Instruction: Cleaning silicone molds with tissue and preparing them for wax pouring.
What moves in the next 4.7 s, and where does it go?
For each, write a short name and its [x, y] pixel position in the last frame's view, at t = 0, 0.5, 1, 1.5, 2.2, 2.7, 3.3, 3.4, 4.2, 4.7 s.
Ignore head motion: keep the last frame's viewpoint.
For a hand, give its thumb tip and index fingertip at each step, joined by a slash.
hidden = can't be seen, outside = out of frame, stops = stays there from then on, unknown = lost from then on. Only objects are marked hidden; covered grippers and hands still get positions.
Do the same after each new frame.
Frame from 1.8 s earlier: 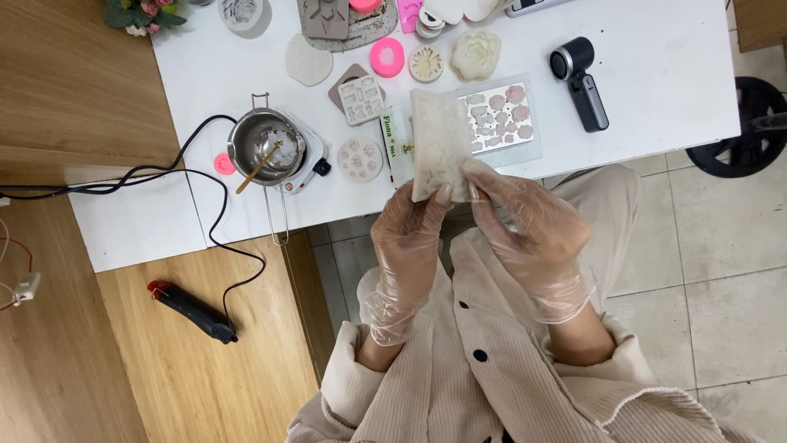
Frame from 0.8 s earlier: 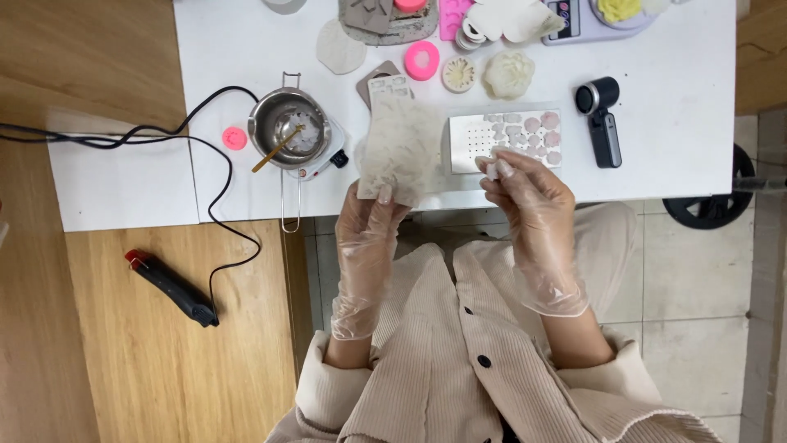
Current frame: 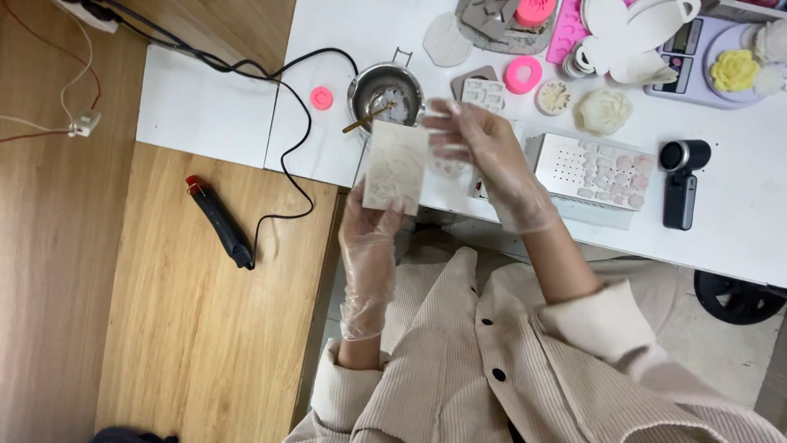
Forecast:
rectangular white silicone mold: [396, 167] [559, 239] [609, 250] [620, 269] [606, 252] [474, 212] [416, 196] [434, 188] [554, 199] [531, 200]
small white wax scrap: hidden hidden hidden [642, 234] [655, 222] [596, 174] hidden hidden hidden hidden
left hand: [395, 203]/[374, 174] [559, 221]/[552, 192] [611, 225]/[606, 214] [633, 246]/[629, 229] [611, 226]/[607, 219] [464, 185]/[465, 181] [394, 173]/[401, 171] [414, 164]/[418, 158] [551, 175]/[552, 163] [523, 172]/[522, 165]
right hand: [454, 113]/[434, 111] [604, 198]/[586, 168] [611, 250]/[695, 219] [638, 249]/[673, 220] [669, 224]/[660, 205] [641, 183]/[596, 162] [467, 114]/[453, 105] [489, 152]/[482, 126] [572, 190]/[590, 157] [546, 176]/[561, 156]

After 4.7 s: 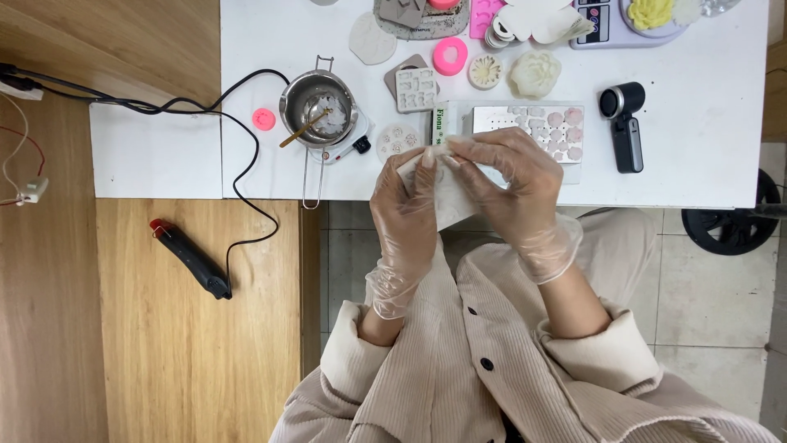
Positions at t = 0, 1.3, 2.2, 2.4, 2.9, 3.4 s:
rectangular white silicone mold: [445, 187] [267, 152] [292, 154] [287, 168] [292, 213] [254, 254]
flat rounded white petal mold: [373, 38] [373, 38] [373, 38] [373, 38] [359, 44] outside
left hand: [432, 161]/[434, 154] [235, 133]/[257, 129] [253, 148]/[282, 146] [250, 171]/[275, 162] [250, 211]/[259, 193] [237, 279]/[228, 258]
right hand: [451, 161]/[456, 140] [411, 151]/[416, 128] [405, 92]/[431, 79] [400, 83]/[423, 83] [369, 60]/[390, 53] outside

